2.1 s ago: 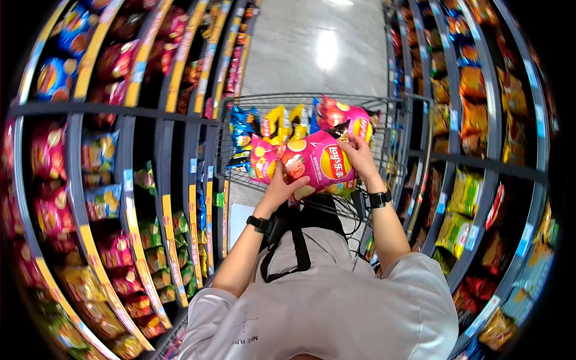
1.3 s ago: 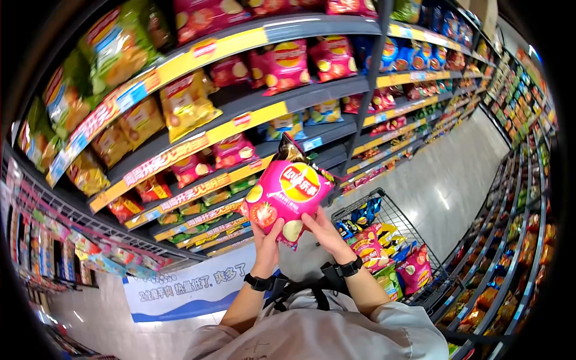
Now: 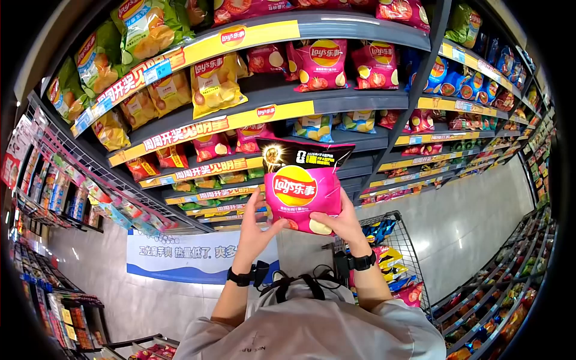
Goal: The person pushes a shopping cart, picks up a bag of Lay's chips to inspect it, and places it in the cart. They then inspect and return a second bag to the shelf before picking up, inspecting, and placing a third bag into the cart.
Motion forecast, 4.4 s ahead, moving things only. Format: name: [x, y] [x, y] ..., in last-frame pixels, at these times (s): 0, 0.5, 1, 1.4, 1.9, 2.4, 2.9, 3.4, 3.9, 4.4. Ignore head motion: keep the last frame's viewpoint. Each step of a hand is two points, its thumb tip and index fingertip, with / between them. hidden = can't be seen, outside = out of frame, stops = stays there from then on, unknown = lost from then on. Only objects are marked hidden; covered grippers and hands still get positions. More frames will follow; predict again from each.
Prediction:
pink Lay's chip bag with black top: [302, 186] [295, 204] [295, 205] [291, 189] [292, 195] [291, 186] [279, 185] [290, 195] [284, 199] [284, 221]
left hand: [286, 220]/[257, 186] [274, 235]/[265, 189] [275, 216]/[267, 192] [277, 222]/[269, 201] [273, 228]/[264, 202] [289, 230]/[281, 205] [278, 218]/[263, 194] [268, 224]/[261, 199] [272, 222]/[263, 206] [262, 225]/[258, 207]
right hand: [312, 214]/[323, 181] [315, 203]/[317, 183] [315, 216]/[309, 197] [308, 214]/[318, 185] [311, 221]/[310, 198] [295, 217]/[305, 189] [300, 224]/[303, 199] [318, 204]/[317, 188] [311, 212]/[311, 194] [312, 218]/[311, 193]

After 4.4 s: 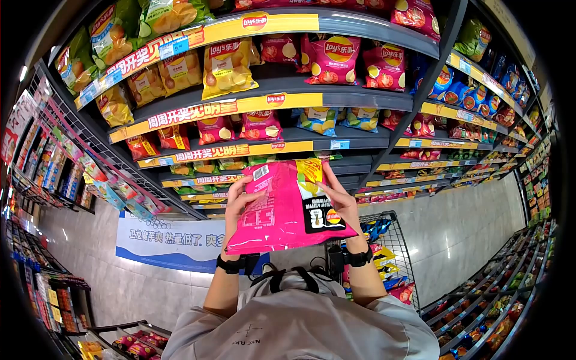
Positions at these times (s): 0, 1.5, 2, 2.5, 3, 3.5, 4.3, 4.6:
pink Lay's chip bag with black top: [288, 204] [285, 194] [289, 200] [282, 190] [285, 137] outside outside outside
left hand: [266, 207]/[264, 188] [217, 198]/[253, 196] [225, 194]/[251, 188] [262, 219]/[254, 200] [260, 180]/[243, 160] [229, 18]/[214, 6] outside outside
right hand: [315, 205]/[317, 179] [342, 199]/[320, 187] [341, 183]/[317, 189] [317, 207]/[315, 198] [306, 167]/[326, 155] [296, 12]/outside outside outside

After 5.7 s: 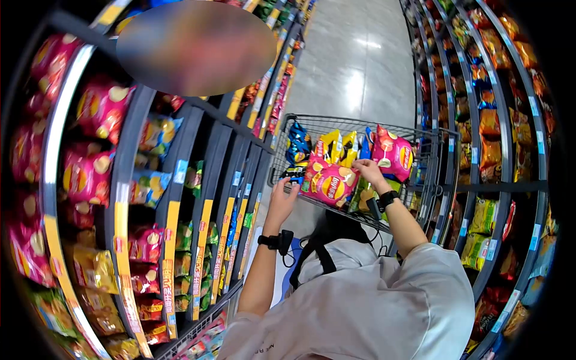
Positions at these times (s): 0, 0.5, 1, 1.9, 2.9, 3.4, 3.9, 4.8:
pink Lay's chip bag with black top: [393, 153] [393, 153] [396, 148] [311, 167] [212, 254] [212, 236] [200, 245] [190, 224]
pink Lay's sharing-size chip bag: [328, 183] [346, 161] [316, 118] stops
left hand: [296, 184]/[286, 177] [338, 173]/[331, 167] [386, 164]/[374, 154] [262, 187]/[257, 176] [218, 261]/[202, 257] [220, 243]/[203, 248] [207, 252]/[193, 252] [211, 221]/[186, 230]
right hand: [353, 161]/[353, 163] [360, 164]/[360, 166] [403, 157]/[391, 163] [327, 160]/[323, 153] [218, 231]/[214, 222] [222, 214]/[213, 203] [207, 226]/[202, 216] [202, 196]/[194, 196]

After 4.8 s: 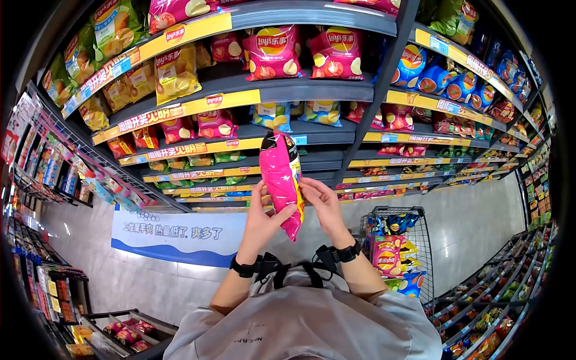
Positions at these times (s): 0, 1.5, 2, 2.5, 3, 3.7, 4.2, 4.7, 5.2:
pink Lay's chip bag with black top: [283, 184] [300, 182] [302, 177] [279, 183] [293, 192] [293, 190] [294, 193] [298, 187] [294, 198]
left hand: [294, 204]/[269, 178] [274, 198]/[262, 180] [294, 206]/[281, 182] [274, 194]/[262, 181] [275, 197]/[274, 187] [276, 205]/[268, 185] [276, 206]/[264, 186] [275, 202]/[260, 191] [260, 194]/[263, 191]
right hand: [307, 186]/[301, 176] [317, 184]/[315, 178] [311, 187]/[312, 173] [304, 197]/[306, 184] [317, 186]/[313, 177] [315, 197]/[316, 179] [315, 204]/[317, 179] [322, 187]/[326, 172] [325, 189]/[319, 176]

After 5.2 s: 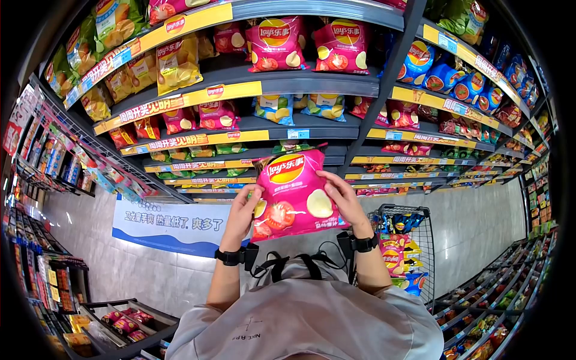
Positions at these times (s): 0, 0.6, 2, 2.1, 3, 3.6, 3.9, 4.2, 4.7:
pink Lay's chip bag with black top: [292, 193] [292, 190] [298, 120] [299, 73] outside outside outside outside outside
left hand: [258, 188]/[261, 185] [242, 183]/[266, 184] [265, 141]/[248, 117] [256, 100]/[240, 75] outside outside outside outside [361, 167]/[361, 150]
right hand: [325, 185]/[319, 171] [338, 174]/[320, 187] [322, 138]/[323, 124] [332, 101]/[332, 88] outside outside outside [330, 97]/[339, 81] [389, 246]/[384, 242]

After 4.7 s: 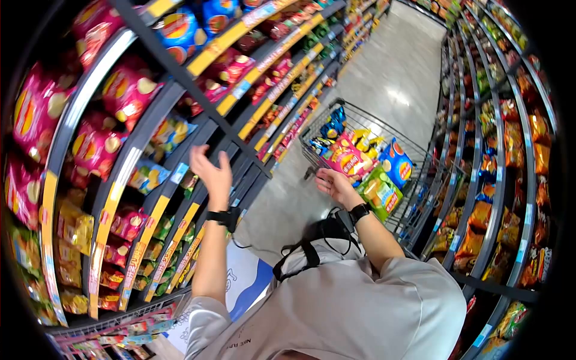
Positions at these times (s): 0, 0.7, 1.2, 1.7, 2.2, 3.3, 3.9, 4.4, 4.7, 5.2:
pink Lay's sharing-size chip bag: [348, 157] [363, 152] [368, 149] [353, 121] [245, 155] [215, 149] [199, 150] [209, 155] [206, 150] [202, 147]
left hand: [223, 151]/[207, 142] [343, 155]/[337, 149] [347, 150]/[346, 149] [337, 134]/[321, 103] [249, 168]/[235, 157] [225, 163]/[202, 165] [230, 173]/[184, 175] [213, 179]/[194, 174] [225, 177]/[176, 183] [216, 184]/[194, 175]
right hand: [324, 166]/[318, 167] [364, 168]/[360, 172] [366, 159]/[366, 161] [363, 134]/[364, 122] [271, 135]/[279, 111] [242, 147]/[231, 136] [228, 145]/[221, 136] [234, 153]/[223, 160] [227, 144]/[217, 154] [237, 131]/[228, 133]

